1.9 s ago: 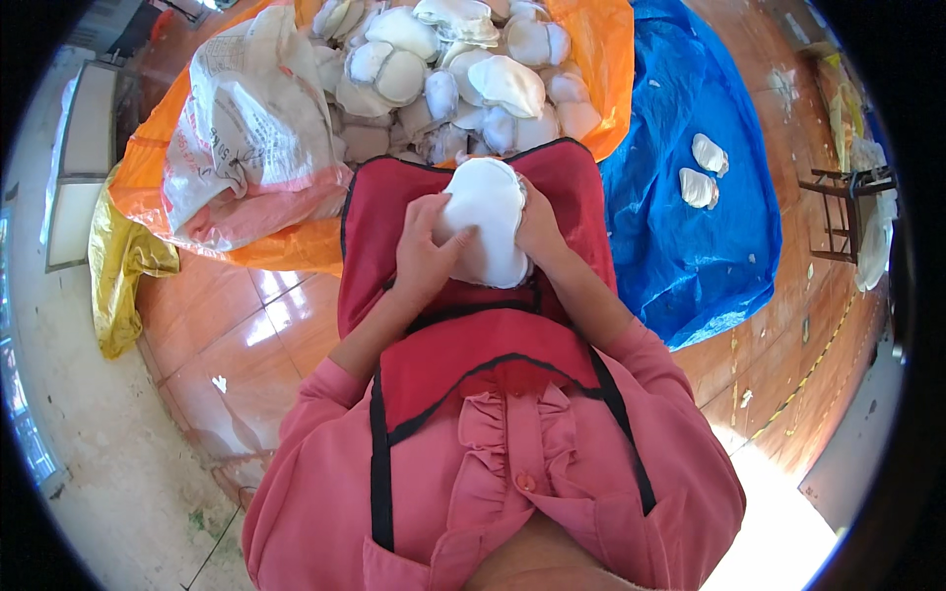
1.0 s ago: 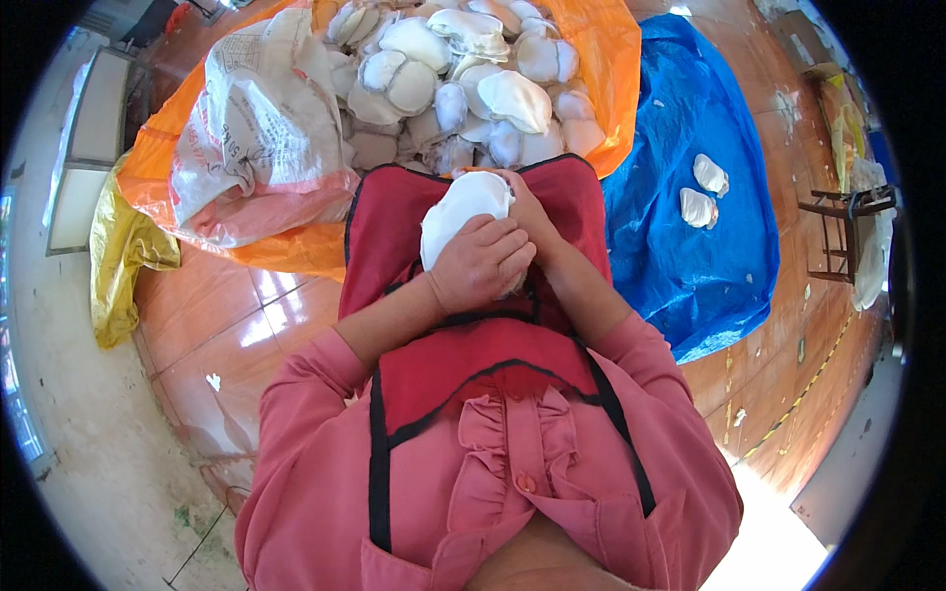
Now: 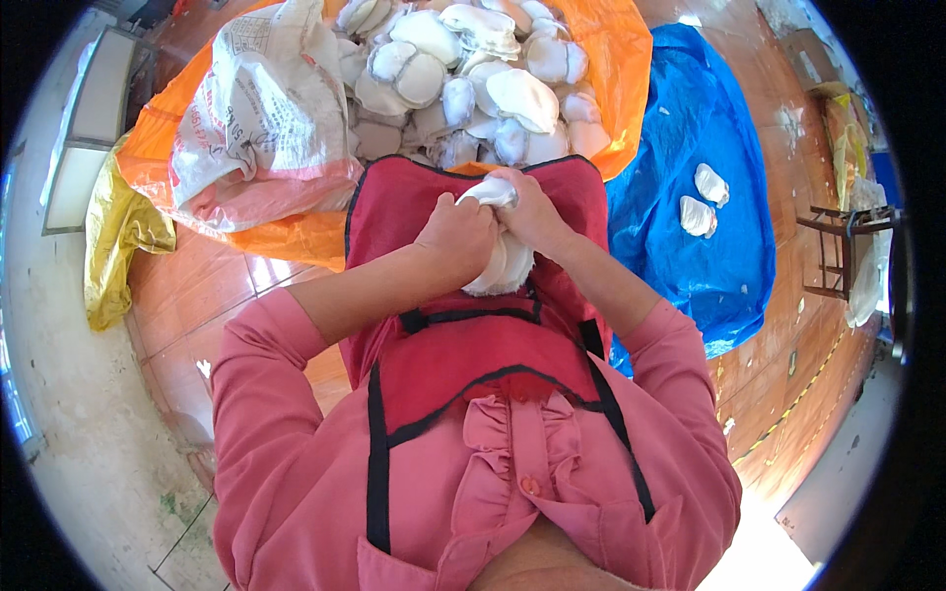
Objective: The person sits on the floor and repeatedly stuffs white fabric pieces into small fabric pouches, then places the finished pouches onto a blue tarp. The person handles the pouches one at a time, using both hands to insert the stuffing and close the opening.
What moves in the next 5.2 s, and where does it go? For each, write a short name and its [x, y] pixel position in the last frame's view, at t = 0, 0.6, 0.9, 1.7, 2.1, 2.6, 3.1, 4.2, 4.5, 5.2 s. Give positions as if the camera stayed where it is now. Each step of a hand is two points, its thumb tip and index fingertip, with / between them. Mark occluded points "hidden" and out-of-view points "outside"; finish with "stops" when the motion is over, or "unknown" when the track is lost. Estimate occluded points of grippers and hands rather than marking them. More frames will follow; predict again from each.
white padded fabric pouch: [495, 239] [505, 203] [492, 201] [487, 163] [468, 180] [486, 267] [485, 272] [473, 281] [472, 280] [479, 268]
left hand: [479, 242]/[482, 232] [498, 218]/[503, 194] [506, 231]/[502, 193] [502, 190]/[487, 169] [475, 189]/[466, 164] [473, 253]/[493, 233] [467, 266]/[484, 249] [454, 268]/[469, 256] [460, 266]/[468, 254] [461, 281]/[479, 234]
right hand: [496, 209]/[495, 172] [519, 185]/[525, 154] [514, 183]/[525, 159] [498, 180]/[515, 150] [548, 160]/[545, 142] [508, 206]/[482, 207] [488, 217]/[475, 225] [491, 259]/[464, 266] [502, 236]/[470, 252] [473, 259]/[461, 246]

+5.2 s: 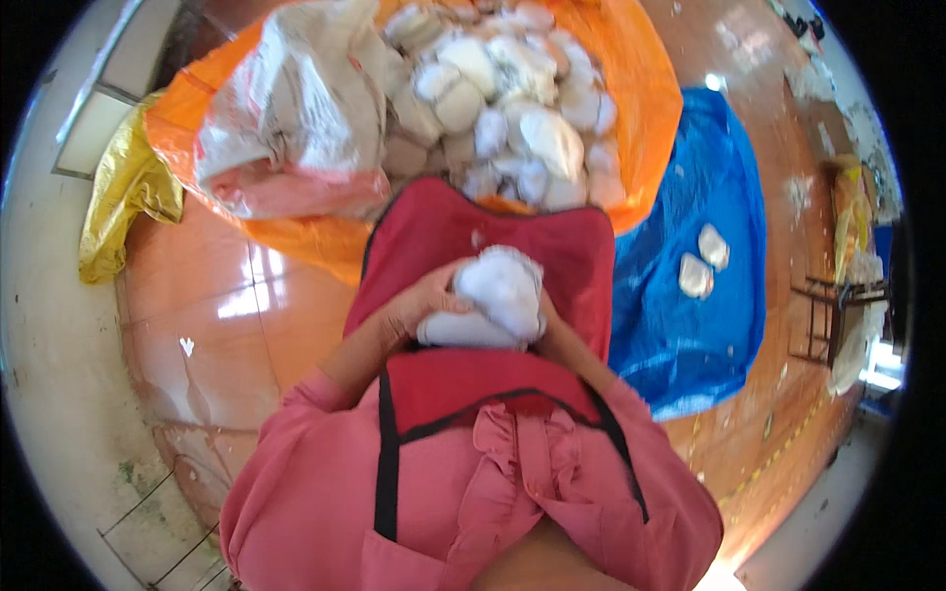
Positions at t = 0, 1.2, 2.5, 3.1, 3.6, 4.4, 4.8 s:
white padded fabric pouch: [488, 300] [484, 283] [501, 289] [489, 298] [484, 317] [470, 322] [463, 316]
left hand: [474, 310]/[495, 267] [487, 295]/[480, 276] [498, 327]/[493, 294] [483, 290]/[495, 299] [472, 327]/[493, 333] [464, 345]/[482, 335] [462, 318]/[475, 322]
right hand: [481, 290]/[472, 275] [513, 275]/[511, 256] [507, 294]/[507, 283] [504, 312]/[515, 291] [496, 343]/[504, 313] [489, 343]/[478, 286] [476, 332]/[465, 286]

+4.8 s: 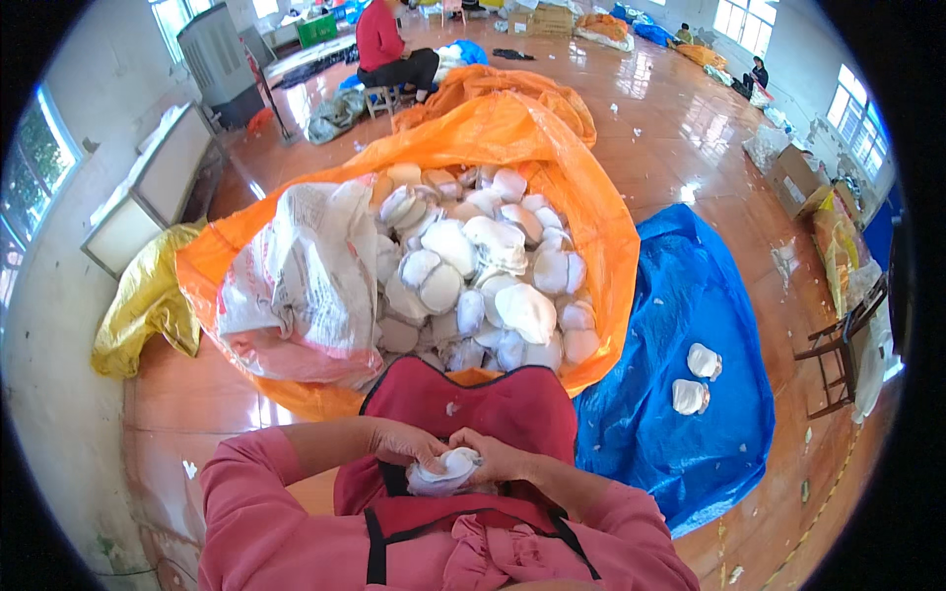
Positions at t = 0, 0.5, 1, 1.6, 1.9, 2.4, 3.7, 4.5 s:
white padded fabric pouch: [445, 473] [481, 471] [514, 469] [487, 468] [469, 462] [475, 442] [464, 453] [471, 454]
left hand: [443, 474]/[457, 478] [483, 472]/[483, 481] [511, 477]/[515, 480] [486, 480]/[492, 477] [465, 474]/[474, 459] [461, 443]/[459, 431] [438, 462]/[452, 449] [441, 453]/[452, 440]
right hand: [457, 486]/[448, 448] [492, 491]/[480, 469] [521, 491]/[512, 471] [496, 486]/[492, 464] [474, 467]/[480, 456] [473, 435]/[475, 423] [467, 463]/[461, 441] [472, 451]/[465, 432]

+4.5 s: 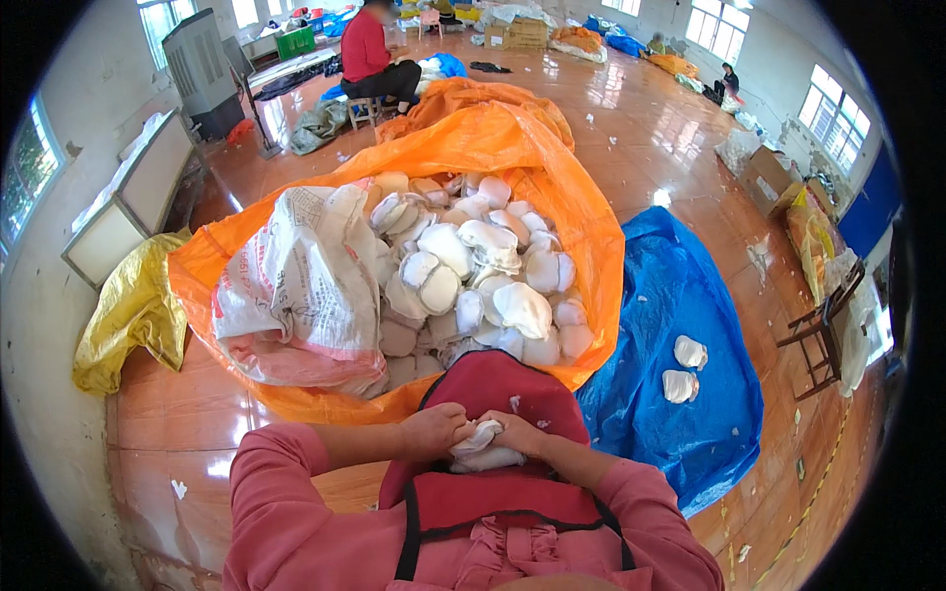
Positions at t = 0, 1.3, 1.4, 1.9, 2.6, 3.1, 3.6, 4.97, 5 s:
white padded fabric pouch: [483, 448] [472, 438] [471, 439] [466, 435] [469, 434] [466, 441] [461, 445] stops
left hand: [453, 450]/[464, 434] [459, 440]/[458, 410] [459, 444]/[458, 415] [464, 436]/[455, 413] [460, 423]/[457, 408] [458, 432]/[451, 424] [453, 434]/[446, 423] [436, 449]/[437, 442] [437, 449]/[437, 442]
right hand: [483, 446]/[474, 428] [468, 456]/[468, 415] [465, 457]/[467, 417] [461, 447]/[471, 421] [462, 439]/[475, 418] [464, 440]/[470, 424] [465, 446]/[472, 427] [473, 459]/[470, 440] [473, 457]/[470, 439]

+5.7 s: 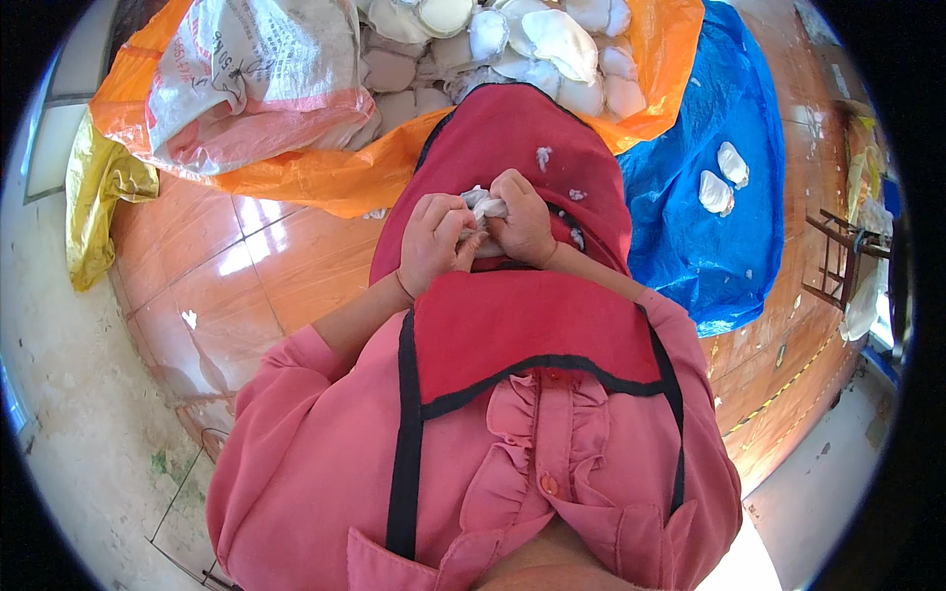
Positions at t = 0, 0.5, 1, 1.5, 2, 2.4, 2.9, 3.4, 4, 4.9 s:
white padded fabric pouch: [482, 219] [489, 219] [491, 220] [485, 210] [488, 220] [497, 216] [499, 213] [490, 200] [484, 190] [493, 199]
left hand: [474, 235]/[472, 223] [468, 225]/[475, 218] [460, 212]/[467, 197] [461, 197]/[470, 175] [457, 223]/[489, 191] [469, 211]/[501, 184] [466, 201]/[492, 174] [458, 182]/[471, 148] [465, 166]/[475, 145] [475, 188]/[486, 161]
right hand: [488, 210]/[494, 195] [489, 215]/[494, 195] [495, 230]/[489, 195] [483, 196]/[485, 172] [491, 205]/[494, 183] [498, 200]/[501, 180] [499, 194]/[498, 171] [494, 206]/[492, 162] [479, 186]/[502, 150] [488, 179]/[504, 157]

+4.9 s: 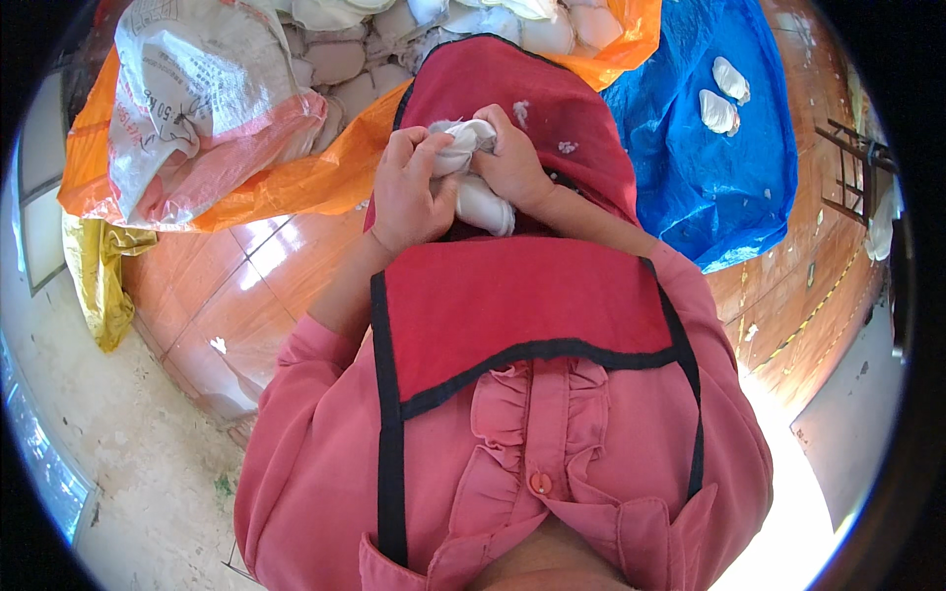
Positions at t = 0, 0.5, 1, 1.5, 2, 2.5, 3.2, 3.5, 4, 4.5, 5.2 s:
left hand: [446, 167]/[447, 137] [449, 166]/[431, 144] [442, 167]/[428, 156] [440, 169]/[431, 160] [445, 177]/[437, 167] [445, 166]/[431, 150] [453, 167]/[440, 150] [455, 169]/[444, 153] [453, 153]/[441, 141] [459, 167]/[436, 147] [462, 177]/[444, 109]
right hand: [460, 151]/[473, 124] [467, 156]/[475, 130] [482, 167]/[478, 155] [475, 171]/[466, 150] [464, 160]/[468, 145] [464, 157]/[468, 142] [466, 165]/[468, 146] [479, 172]/[476, 153] [463, 153]/[467, 138] [459, 143]/[471, 134] [475, 113]/[488, 113]

